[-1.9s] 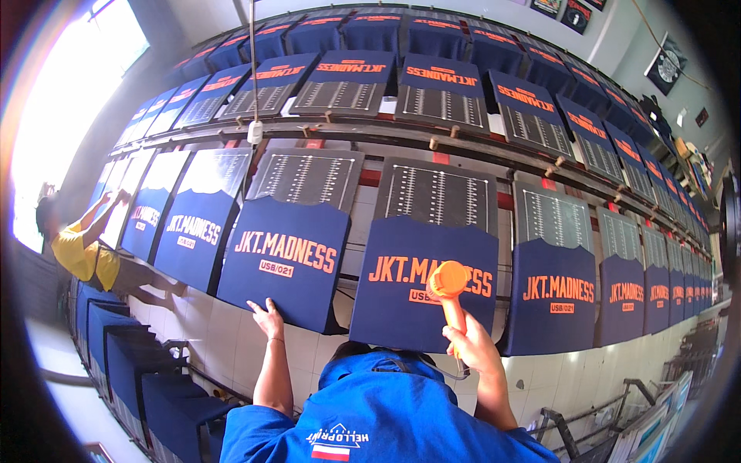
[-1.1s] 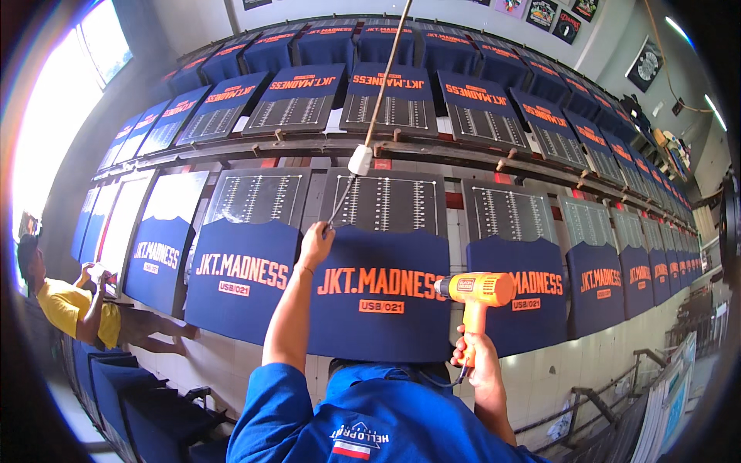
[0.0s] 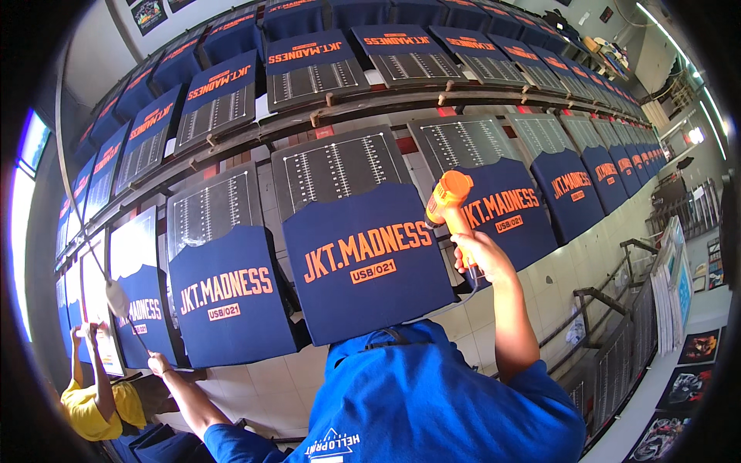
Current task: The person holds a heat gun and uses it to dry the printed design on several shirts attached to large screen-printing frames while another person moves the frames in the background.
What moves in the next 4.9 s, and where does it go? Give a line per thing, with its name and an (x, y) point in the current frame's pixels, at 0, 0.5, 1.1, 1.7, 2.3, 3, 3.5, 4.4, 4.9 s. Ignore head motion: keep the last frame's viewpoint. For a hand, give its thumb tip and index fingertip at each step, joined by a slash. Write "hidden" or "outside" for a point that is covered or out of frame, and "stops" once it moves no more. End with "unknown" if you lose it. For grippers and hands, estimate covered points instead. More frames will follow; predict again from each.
orange heat gun: (450, 203) (448, 202) (447, 212) (440, 224) (421, 208) (414, 223) (407, 230) (399, 210) (390, 211)
power cord with white plug socket: (117, 299) (134, 282) (175, 227) (179, 199) stops
left hand: (147, 346)/(159, 356) (157, 343)/(169, 346) (184, 335)/(180, 341) (215, 345)/(207, 355) stops
right hand: (456, 236)/(456, 246) (451, 237)/(451, 247) (452, 247)/(452, 256) (452, 262)/(450, 268) (434, 241)/(432, 247) (433, 258)/(435, 264) (426, 267)/(424, 271) (413, 252)/(411, 252) (407, 252)/(403, 250)

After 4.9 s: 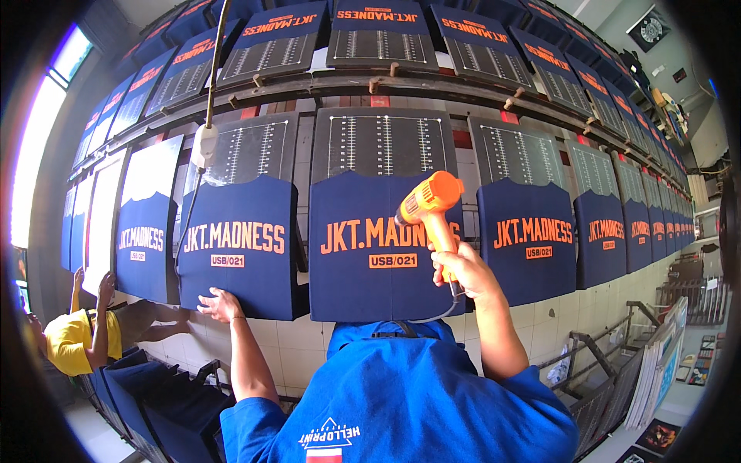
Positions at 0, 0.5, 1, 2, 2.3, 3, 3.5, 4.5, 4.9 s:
orange heat gun: (432, 206) (441, 221) (423, 230) (400, 205) (402, 217) (389, 224) (366, 209) (362, 234) (347, 232)
right hand: (437, 255)/(433, 250) (446, 273)/(441, 265) (435, 281)/(431, 276) (409, 255)/(408, 253) (407, 270)/(406, 265) (391, 277)/(393, 275) (372, 259)/(373, 255) (373, 289)/(376, 281) (357, 288)/(363, 288)

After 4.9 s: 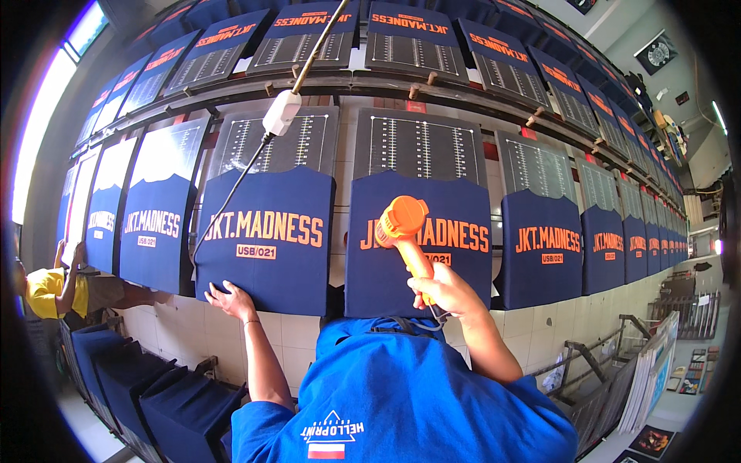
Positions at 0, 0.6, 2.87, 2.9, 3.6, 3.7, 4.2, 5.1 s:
orange heat gun: (402, 228) (401, 207) (439, 245) (438, 246) (465, 248) (468, 247) (478, 248) (353, 242)
power cord with white plug socket: (281, 113) (281, 113) (281, 113) (281, 113) (281, 113) (281, 113) (281, 113) (295, 106)
right hand: (411, 282)/(413, 282) (410, 255)/(409, 255) (445, 295)/(446, 298) (446, 295)/(447, 298) (470, 296)/(469, 294) (472, 296)/(470, 294) (478, 295)/(477, 295) (360, 295)/(361, 292)

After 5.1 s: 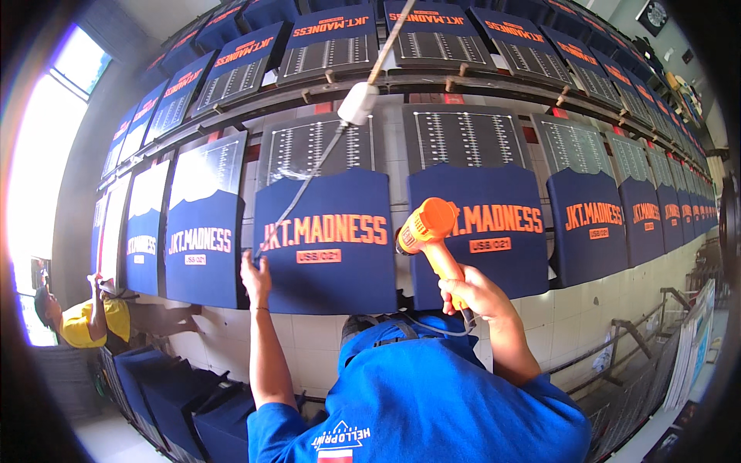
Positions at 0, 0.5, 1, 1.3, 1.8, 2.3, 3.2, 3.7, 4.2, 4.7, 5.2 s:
orange heat gun: (430, 233) (387, 201) (384, 200) (380, 204) (393, 226) (367, 225) (344, 200) (352, 225) (339, 204) (328, 210) (318, 221)
power cord with white plug socket: (358, 104) (219, 158) (254, 134) (236, 146) (250, 122) (273, 131) (269, 126) (273, 130) (272, 122) (276, 124) (280, 127)
left hand: (261, 260)/(250, 255) (200, 299)/(204, 301) (197, 289)/(194, 291) stops
right hand: (443, 284)/(441, 282) (383, 245)/(388, 250) (380, 244)/(385, 248) (378, 251)/(383, 254) (388, 273)/(392, 274) (367, 272)/(374, 278) (345, 244)/(352, 246) (353, 273)/(362, 278) (338, 252)/(347, 255) (335, 258)/(343, 261) (324, 267)/(334, 271)

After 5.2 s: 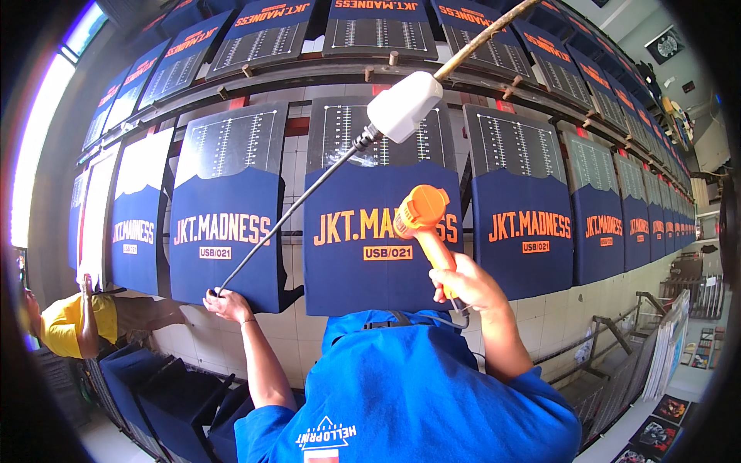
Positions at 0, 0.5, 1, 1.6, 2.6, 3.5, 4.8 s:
orange heat gun: (423, 220) (417, 197) (406, 211) (402, 194) (379, 210) (359, 224) (332, 227)
power cord with white plug socket: (404, 108) (423, 117) (454, 112) (463, 115) (466, 107) (469, 107) (473, 104)
right hand: (434, 270)/(437, 273) (418, 247)/(420, 250) (412, 262)/(414, 263) (402, 246)/(405, 251) (389, 259)/(392, 261) (370, 278)/(376, 281) (349, 275)/(356, 276)

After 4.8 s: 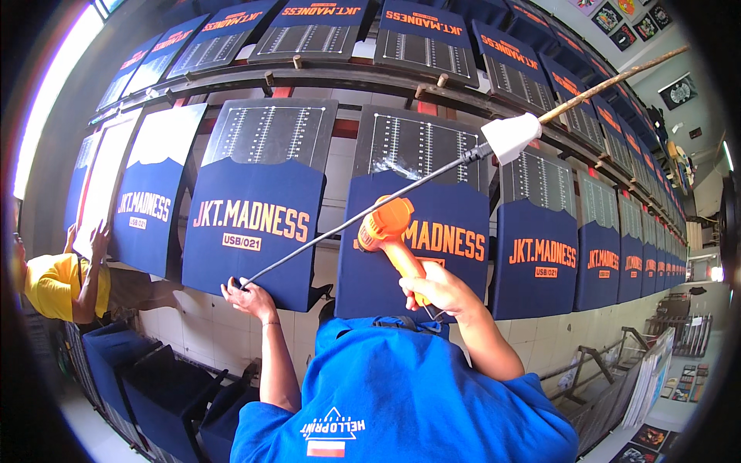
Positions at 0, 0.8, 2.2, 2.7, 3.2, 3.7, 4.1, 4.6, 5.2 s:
orange heat gun: (388, 233) (373, 236) (435, 249) (432, 253) (453, 256) (479, 260) (414, 249) (289, 199) (290, 199)
power cord with white plug socket: (511, 137) (515, 143) (496, 132) (476, 127) (475, 115) (474, 125) (485, 139) (348, 37) (297, 93)
left hand: (240, 280)/(231, 279) (240, 281)/(232, 279) (238, 284)/(229, 278) (237, 283)/(228, 278) (234, 282)/(228, 277) (236, 283)/(229, 278) (209, 285)/(203, 277) (118, 265)/(114, 258) (146, 264)/(140, 261)
right hand: (402, 280)/(405, 282) (386, 284)/(391, 287) (440, 298)/(441, 299) (442, 301)/(442, 304) (464, 302)/(464, 304) (483, 308)/(480, 305) (419, 302)/(417, 298) (282, 247)/(290, 252) (280, 242)/(289, 247)

